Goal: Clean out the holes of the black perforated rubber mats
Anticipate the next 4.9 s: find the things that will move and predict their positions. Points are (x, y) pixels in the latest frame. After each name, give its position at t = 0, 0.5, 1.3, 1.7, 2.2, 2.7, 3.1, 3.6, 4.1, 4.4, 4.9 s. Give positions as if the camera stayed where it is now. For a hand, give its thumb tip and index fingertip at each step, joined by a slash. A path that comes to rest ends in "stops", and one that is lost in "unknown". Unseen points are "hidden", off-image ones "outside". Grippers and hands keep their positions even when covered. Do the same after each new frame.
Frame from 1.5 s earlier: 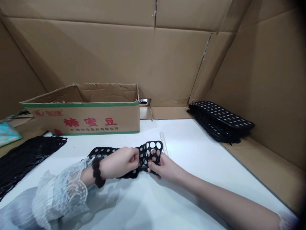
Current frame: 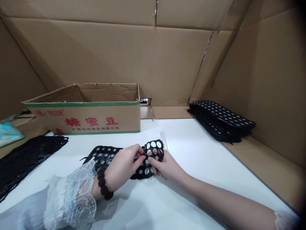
black perforated rubber mat: (130, 161) (132, 161) (133, 164) (134, 163) (134, 162) (131, 169) (130, 171) (125, 166) (130, 168) (132, 172) (132, 172)
left hand: (144, 156)/(143, 157) (133, 146)/(133, 145) (131, 131)/(130, 134) (141, 148)/(144, 153) (141, 145)/(147, 147) (139, 146)/(145, 146) (142, 150)/(145, 148) (150, 164)/(150, 166) (137, 139)/(142, 147) (142, 148)/(143, 151) (140, 147)/(143, 153)
right hand: (149, 158)/(149, 157) (152, 161)/(152, 157) (152, 152)/(156, 158) (151, 152)/(153, 156) (157, 146)/(161, 132) (152, 156)/(152, 156) (150, 158)/(150, 164) (150, 158)/(154, 173) (148, 160)/(152, 168) (149, 158)/(153, 166) (149, 158)/(150, 165)

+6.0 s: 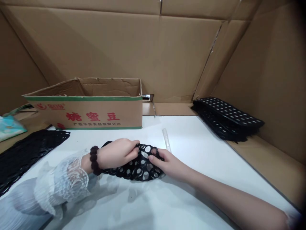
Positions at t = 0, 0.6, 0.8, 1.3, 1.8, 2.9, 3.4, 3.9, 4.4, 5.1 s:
black perforated rubber mat: (134, 164) (134, 161) (133, 158) (134, 159) (138, 152) (141, 155) (137, 155) (142, 156) (145, 163) (147, 172)
left hand: (138, 148)/(135, 152) (133, 136)/(128, 141) (144, 156)/(141, 162) (147, 156)/(146, 165) (140, 140)/(136, 148) (132, 129)/(134, 136) (110, 84)/(100, 79) (146, 141)/(145, 142) (147, 155)/(140, 147) (150, 154)/(150, 148)
right hand: (149, 157)/(151, 163) (149, 152)/(152, 161) (149, 151)/(151, 160) (148, 160)/(151, 159) (148, 154)/(150, 159) (149, 157)/(154, 166) (153, 158)/(152, 152) (156, 155)/(152, 140) (153, 153)/(151, 151) (151, 155)/(149, 157)

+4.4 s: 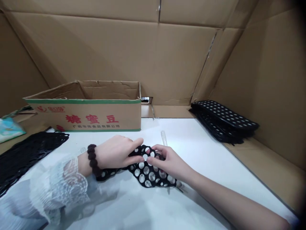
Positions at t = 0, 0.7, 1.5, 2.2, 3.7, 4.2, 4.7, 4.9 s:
black perforated rubber mat: (142, 166) (144, 175) (143, 179) (147, 175) stops
left hand: (143, 158)/(137, 150) (146, 157)/(147, 151) (141, 149)/(136, 155) (130, 132)/(129, 137) (129, 135)/(132, 141) (142, 158)/(148, 158) (147, 173)/(148, 167) (142, 160)/(145, 163)
right hand: (149, 156)/(148, 154) (147, 158)/(146, 160) (146, 160)/(148, 164) (147, 156)/(151, 161) (147, 158)/(152, 163) (147, 160)/(151, 162) (147, 166)/(147, 163) (148, 166)/(147, 163)

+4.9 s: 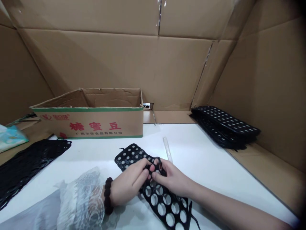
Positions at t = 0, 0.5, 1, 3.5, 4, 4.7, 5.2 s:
black perforated rubber mat: (154, 183) (152, 182) (156, 184) (160, 177) (157, 173) (153, 173) (150, 170)
left hand: (147, 167)/(150, 170) (151, 172)/(152, 174) (134, 148)/(140, 147) (136, 152)/(141, 147) (131, 151)/(132, 148) (142, 166)/(143, 159) (140, 164)/(141, 157)

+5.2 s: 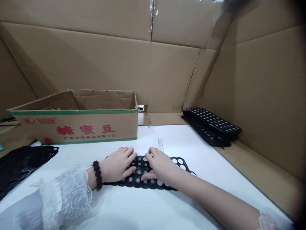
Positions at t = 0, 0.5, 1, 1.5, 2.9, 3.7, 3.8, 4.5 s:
black perforated rubber mat: (146, 172) (143, 171) (142, 171) (143, 173) (138, 171) (136, 171) (136, 170) (134, 175)
left hand: (135, 167)/(136, 160) (136, 172)/(143, 166) (137, 174)/(148, 164) (142, 189)/(147, 167) (135, 181)/(135, 175) (131, 175)/(129, 169) (129, 168)/(127, 164) (120, 139)/(119, 139)
right hand: (141, 182)/(148, 161) (141, 189)/(145, 164) (145, 189)/(147, 165) (154, 188)/(149, 169) (144, 173)/(147, 175) (141, 177)/(146, 181) (142, 175)/(145, 180) (147, 174)/(145, 179)

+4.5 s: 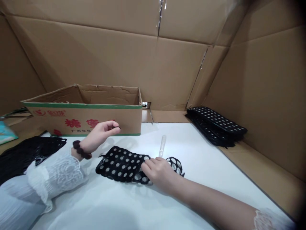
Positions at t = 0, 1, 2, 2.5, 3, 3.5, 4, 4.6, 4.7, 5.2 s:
black perforated rubber mat: (138, 167) (139, 169) (137, 171) (143, 171) (142, 169) (141, 169) (135, 172) (139, 175) (139, 173) (142, 176)
left hand: (125, 133)/(124, 133) (139, 162)/(145, 155) (123, 136)/(124, 137) (142, 166)/(143, 165) (138, 167)/(139, 168) (137, 161)/(140, 159) (101, 91)/(102, 98) (143, 153)/(143, 157) (140, 149)/(138, 153) (144, 165)/(138, 158)
right hand: (150, 167)/(148, 172) (150, 160)/(148, 160) (150, 169)/(152, 172) (150, 165)/(149, 167) (152, 163)/(149, 164) (150, 167)/(149, 171) (145, 172)/(144, 168) (155, 164)/(150, 159) (151, 171)/(148, 154) (141, 175)/(149, 172)

